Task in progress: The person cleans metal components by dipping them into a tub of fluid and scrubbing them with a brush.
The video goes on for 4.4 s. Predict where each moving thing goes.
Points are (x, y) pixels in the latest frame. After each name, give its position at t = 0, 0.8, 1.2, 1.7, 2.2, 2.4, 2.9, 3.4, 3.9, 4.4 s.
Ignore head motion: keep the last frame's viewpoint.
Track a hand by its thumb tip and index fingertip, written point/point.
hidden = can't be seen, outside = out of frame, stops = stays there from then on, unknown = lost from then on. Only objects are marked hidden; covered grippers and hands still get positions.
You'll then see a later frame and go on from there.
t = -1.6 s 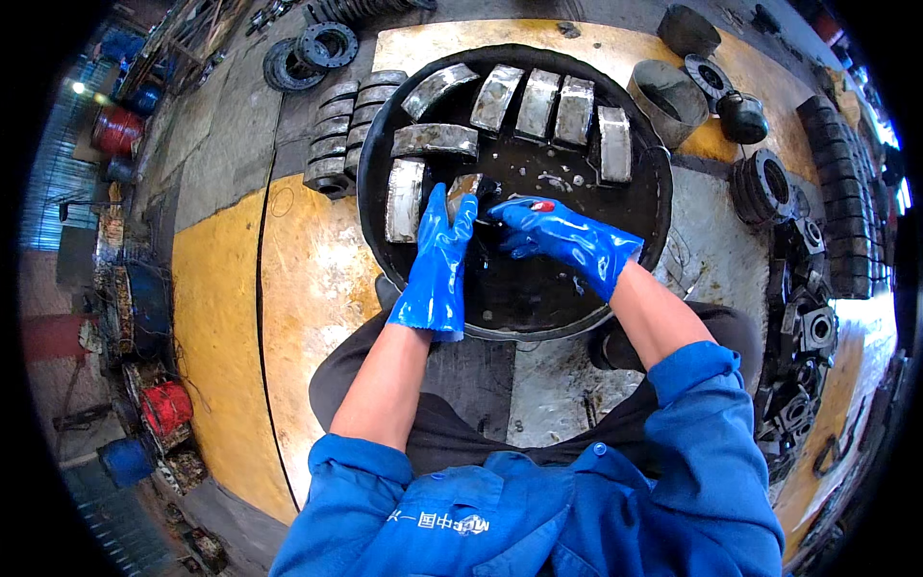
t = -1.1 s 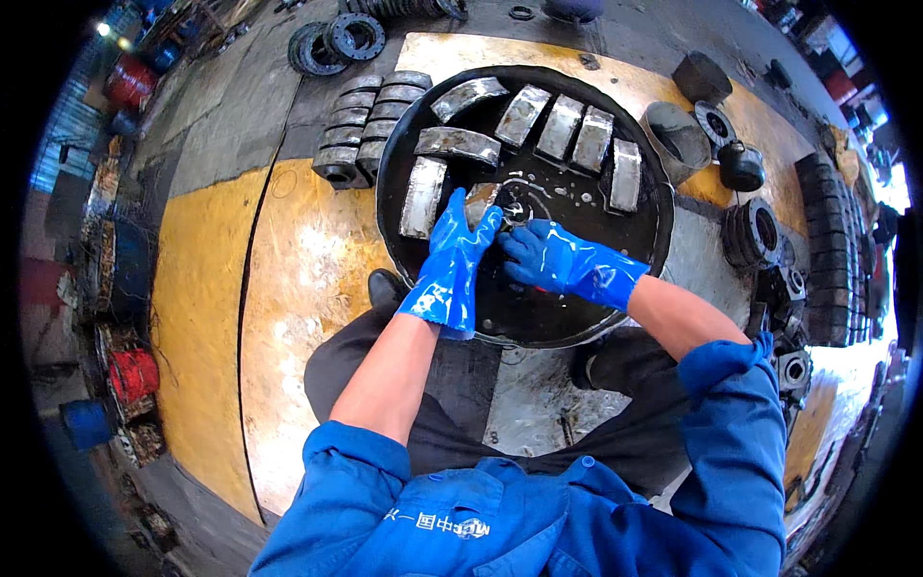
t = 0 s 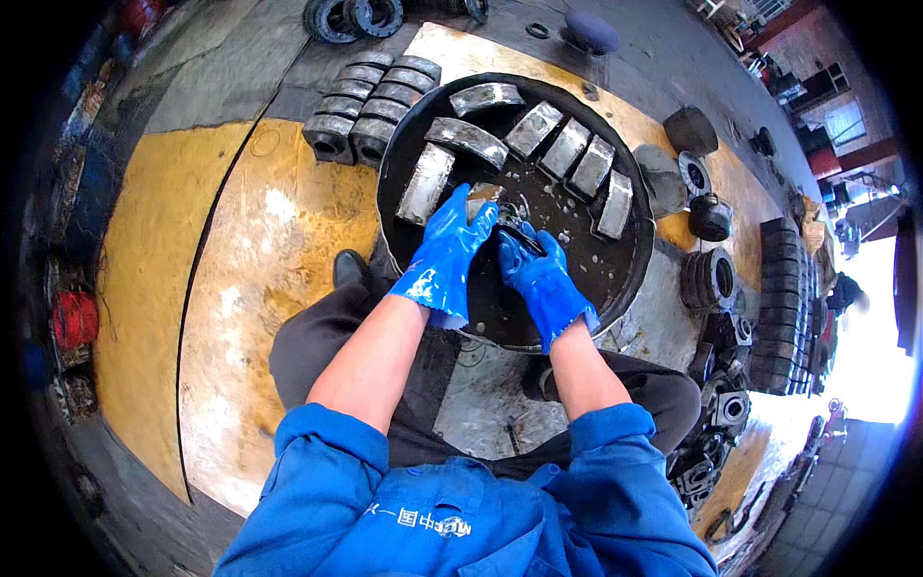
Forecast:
brush with red-tipped black handle: (521, 237) (500, 241) (519, 231) (514, 233) (508, 238) (502, 251) (541, 244) (597, 251) (602, 236) (619, 238)
square metal housing with round bore: (485, 215) (481, 213) (488, 216) (479, 213) (478, 214) (474, 214) (483, 218) (511, 230) (512, 238) (545, 249)
left hand: (495, 211)/(462, 187) (494, 212)/(460, 185) (496, 214)/(462, 187) (487, 207)/(458, 185) (491, 210)/(459, 185) (490, 210)/(456, 185) (501, 218)/(456, 187) (530, 239)/(482, 199) (523, 229)/(517, 230) (538, 265)/(522, 200)
right hand: (540, 232)/(522, 221) (500, 263)/(496, 256) (506, 233)/(502, 223) (533, 227)/(517, 217) (503, 257)/(490, 248) (504, 275)/(491, 265) (537, 246)/(526, 241) (603, 245)/(589, 239) (606, 233)/(598, 224) (616, 234)/(609, 223)

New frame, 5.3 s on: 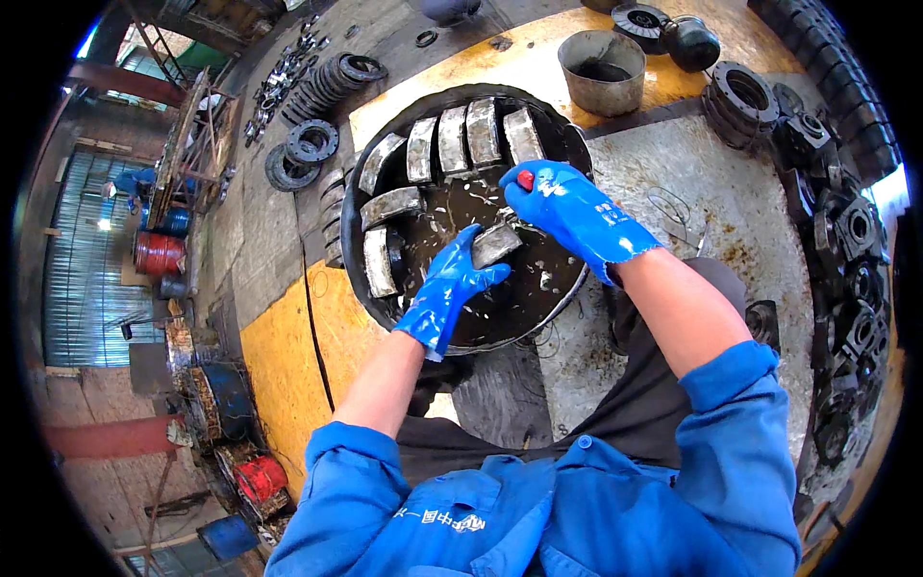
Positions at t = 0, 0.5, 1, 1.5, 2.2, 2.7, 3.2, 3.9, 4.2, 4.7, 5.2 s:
brush with red-tipped black handle: (518, 186) (503, 234) (479, 253) (471, 231) (459, 225) (466, 219) (479, 219) (467, 250) (466, 234) (468, 223) (479, 217)
square metal housing with round bore: (492, 247) (445, 238) (438, 248) (452, 246) (446, 249) stops
left hand: (509, 274)/(476, 226) (446, 221)/(452, 216) (423, 230)/(442, 231) (428, 231)/(447, 233) (422, 230)/(445, 232) (423, 230)/(443, 227) (424, 225)/(443, 222) (417, 228)/(439, 223) (419, 225)/(442, 224) stops
right hand: (509, 188)/(511, 191) (505, 242)/(492, 233) (498, 275)/(469, 275) (472, 239)/(466, 235) (456, 216)/(448, 216) (455, 211)/(451, 213) (475, 204)/(470, 214) (476, 257)/(457, 257) (472, 240)/(462, 235) (464, 209)/(461, 209) (476, 199)/(473, 200)

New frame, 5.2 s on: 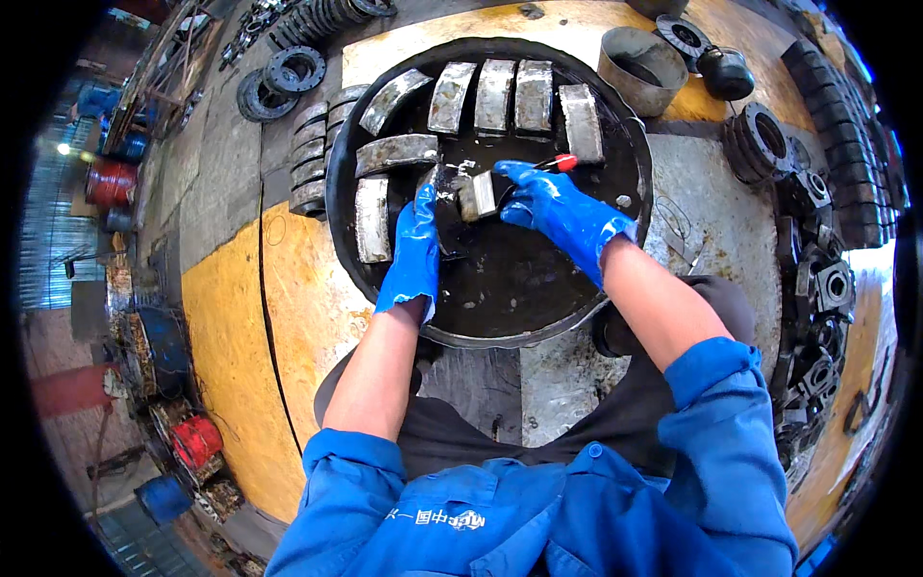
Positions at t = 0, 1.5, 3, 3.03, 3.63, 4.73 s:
brush with red-tipped black handle: (506, 186) (515, 178) (490, 211) (492, 206) (494, 196) (502, 185)
right hand: (511, 166)/(502, 165) (516, 163)/(502, 168) (510, 224)/(476, 205) (515, 227)/(478, 204) (494, 213)/(486, 198) (499, 168)/(488, 169)

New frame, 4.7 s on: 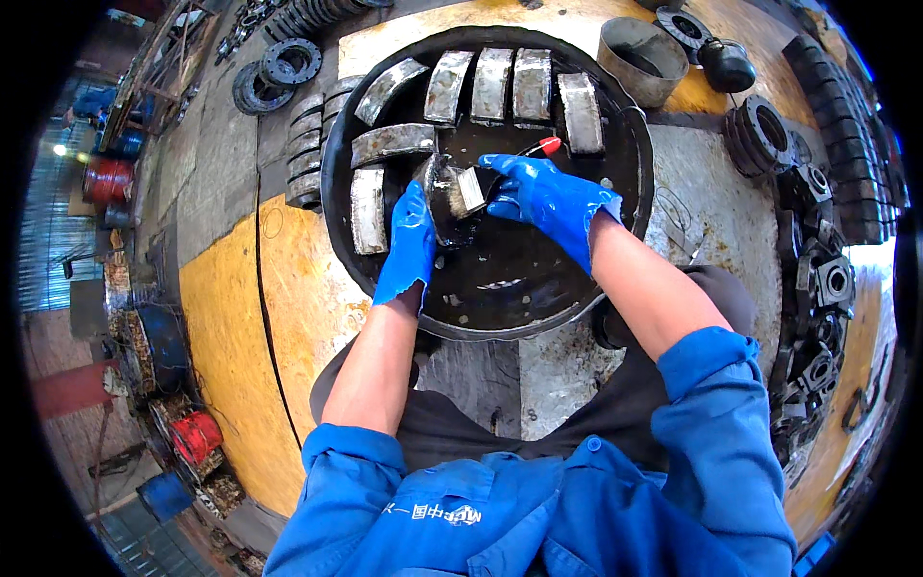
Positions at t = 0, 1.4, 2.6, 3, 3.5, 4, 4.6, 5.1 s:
brush with red-tipped black handle: (495, 177) (526, 176) (526, 202) (524, 199) (501, 191) (511, 172) (508, 170) (500, 171)
square metal housing with round bore: (444, 201) (465, 205) (464, 196) (462, 197) (442, 202) (444, 181) stops
left hand: (418, 180)/(440, 172) (448, 181)/(463, 186) (444, 191)/(460, 201) (444, 189)/(459, 195) (424, 190)/(439, 180) (454, 167)/(460, 160) (460, 176)/(453, 163) (462, 192)/(447, 165)
right hand: (491, 160)/(480, 162) (519, 166)/(514, 177) (514, 195)/(504, 206) (510, 192)/(506, 210) (486, 180)/(478, 193) (501, 157)/(494, 171) (497, 156)/(490, 170) (490, 159)/(482, 175)

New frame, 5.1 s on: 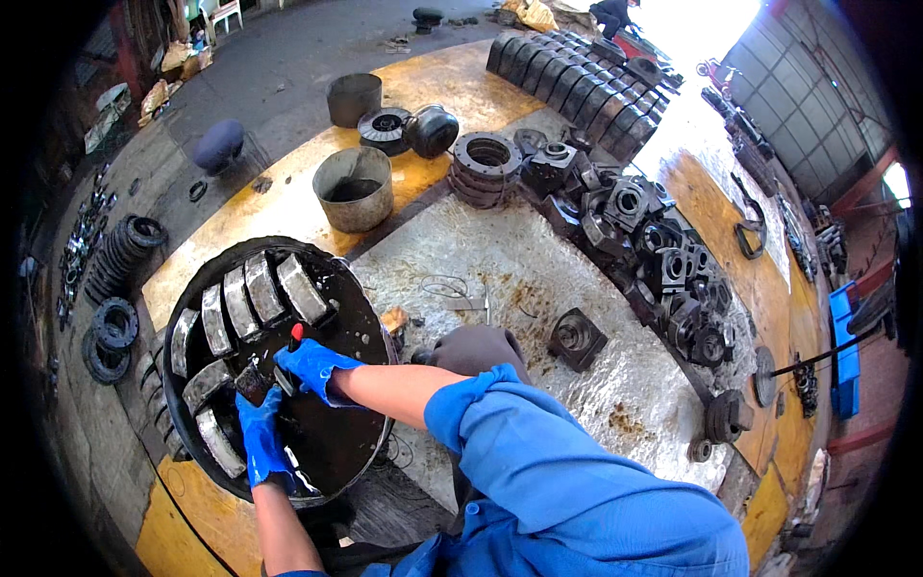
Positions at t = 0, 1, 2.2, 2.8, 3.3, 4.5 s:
brush with red-tipped black handle: (290, 359) (314, 394) (296, 389) (304, 374) (297, 376) (297, 353)
square metal housing with round bore: (255, 388) (264, 398) (264, 398) (261, 402) (262, 405) (283, 412)
left hand: (274, 391)/(255, 375) (284, 404)/(249, 392) (279, 402)/(255, 385) (276, 405)/(254, 386) (279, 405)/(255, 386) (275, 397)/(277, 387)
right hand: (277, 356)/(281, 369) (323, 405)/(300, 405) (306, 392)/(290, 389) (296, 364)/(293, 371) (286, 377)/(284, 384) (283, 352)/(287, 355)

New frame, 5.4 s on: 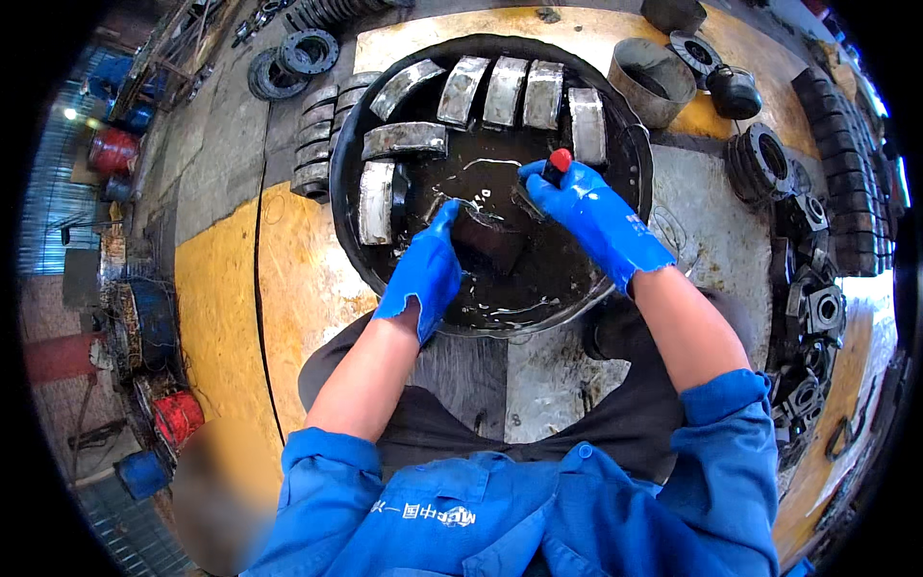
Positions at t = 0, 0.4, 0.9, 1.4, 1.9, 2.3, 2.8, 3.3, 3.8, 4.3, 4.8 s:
brush with red-tipped black handle: (542, 183) (537, 179) (544, 176) (556, 156) (563, 135) (558, 131) (560, 138) (563, 139) (537, 160) (525, 203) (457, 104)
square metal housing with round bore: (477, 235) (470, 233) (479, 234) (490, 237) (504, 190) (393, 136) (373, 134) (386, 132) (388, 128) (388, 116) (386, 113)
left hand: (464, 251)/(459, 214) (465, 237)/(416, 202) (456, 208)/(475, 187) (466, 213)/(477, 197) (466, 182)/(462, 174) (363, 110)/(360, 106) (365, 87)/(364, 83) (390, 96)/(397, 81) (391, 89)/(409, 40) (386, 95)/(360, 52) (396, 72)/(364, 51)
right hand: (529, 179)/(526, 174) (525, 181)/(522, 174) (534, 179)/(531, 170) (551, 158)/(546, 150) (560, 137)/(558, 131) (556, 133)/(555, 130) (556, 141)/(554, 133) (550, 143)/(551, 136) (522, 156)/(526, 157) (515, 199)/(515, 197) (436, 114)/(431, 94)

